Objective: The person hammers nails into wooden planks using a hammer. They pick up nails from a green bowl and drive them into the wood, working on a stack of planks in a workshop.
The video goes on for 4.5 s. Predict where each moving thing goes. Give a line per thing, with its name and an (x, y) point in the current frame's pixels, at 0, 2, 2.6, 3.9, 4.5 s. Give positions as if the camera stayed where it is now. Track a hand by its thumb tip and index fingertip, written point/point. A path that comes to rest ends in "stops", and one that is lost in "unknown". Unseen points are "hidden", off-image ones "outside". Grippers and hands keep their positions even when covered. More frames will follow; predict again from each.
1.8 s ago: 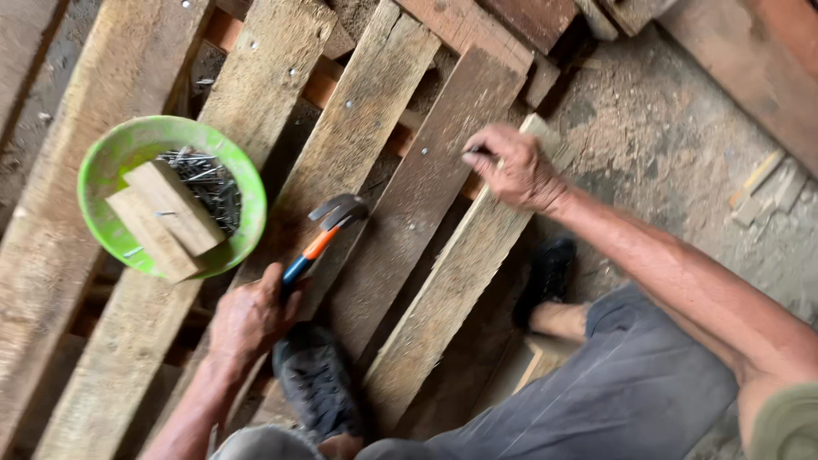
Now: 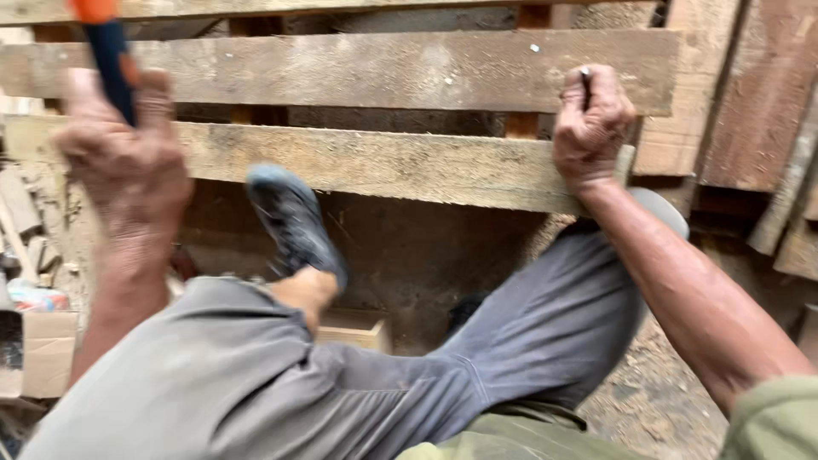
claw hammer with orange and blue handle: (97, 13) (396, 136) (410, 141) (397, 135) (400, 133)
steel nail: (585, 77) hidden hidden (514, 190) (566, 78)
left hand: (133, 70)/(120, 103) (388, 194)/(391, 202) (408, 197)/(405, 207) (407, 184)/(404, 212) (411, 187)/(404, 215)

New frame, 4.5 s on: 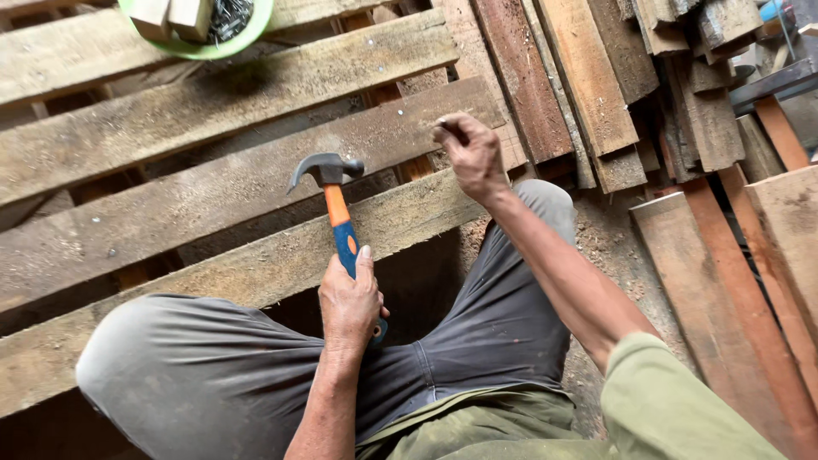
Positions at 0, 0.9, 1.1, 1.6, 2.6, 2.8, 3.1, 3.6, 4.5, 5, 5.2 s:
claw hammer with orange and blue handle: (336, 207) (395, 130) (388, 130) (273, 172) (395, 172) (371, 124) (382, 120) (376, 112) (382, 149) (280, 150) (279, 156)
steel nail: (433, 125) (409, 136) stops
left hand: (367, 248)/(371, 276) (400, 198)/(382, 210) (407, 191)/(389, 199) (382, 191)/(348, 182) (382, 215)/(364, 223) (380, 181)/(365, 192) (377, 178)/(362, 184) (381, 166)/(363, 174) (369, 205)/(350, 212) (305, 198)/(275, 199) (305, 196)/(280, 203)
right hand: (434, 130)/(434, 133) (415, 139)/(411, 136) (431, 136)/(418, 116) (447, 126)/(436, 104) (450, 118)/(445, 99) (449, 121)/(444, 100) (450, 121)/(447, 101) (448, 122)/(444, 101) (450, 117)/(448, 98) (301, 18)/(306, 25) (216, 9)/(225, 10)

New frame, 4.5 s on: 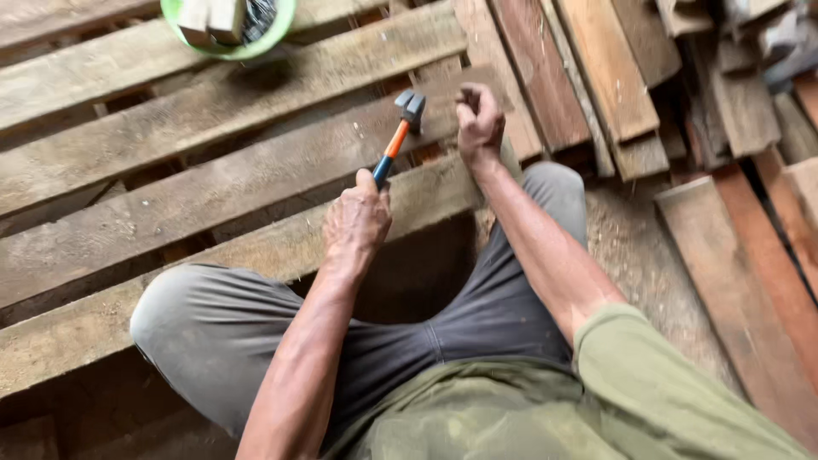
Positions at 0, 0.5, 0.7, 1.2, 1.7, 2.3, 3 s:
claw hammer with orange and blue handle: (397, 139) (307, 144) (306, 149) (299, 150) (298, 151) (299, 147) (310, 147)
steel nail: hidden hidden hidden hidden hidden outside (457, 128)
left hand: (386, 192)/(368, 199) (329, 189)/(302, 189) (329, 186)/(307, 193) (325, 185)/(302, 193) (321, 187)/(302, 195) (325, 186)/(303, 193) (333, 184)/(309, 191)
right hand: (464, 110)/(462, 92) (325, 23)/(330, 30) (252, 21)/(259, 22) (276, 26)/(267, 24) outside outside/(282, 0) (453, 125)/(459, 109)

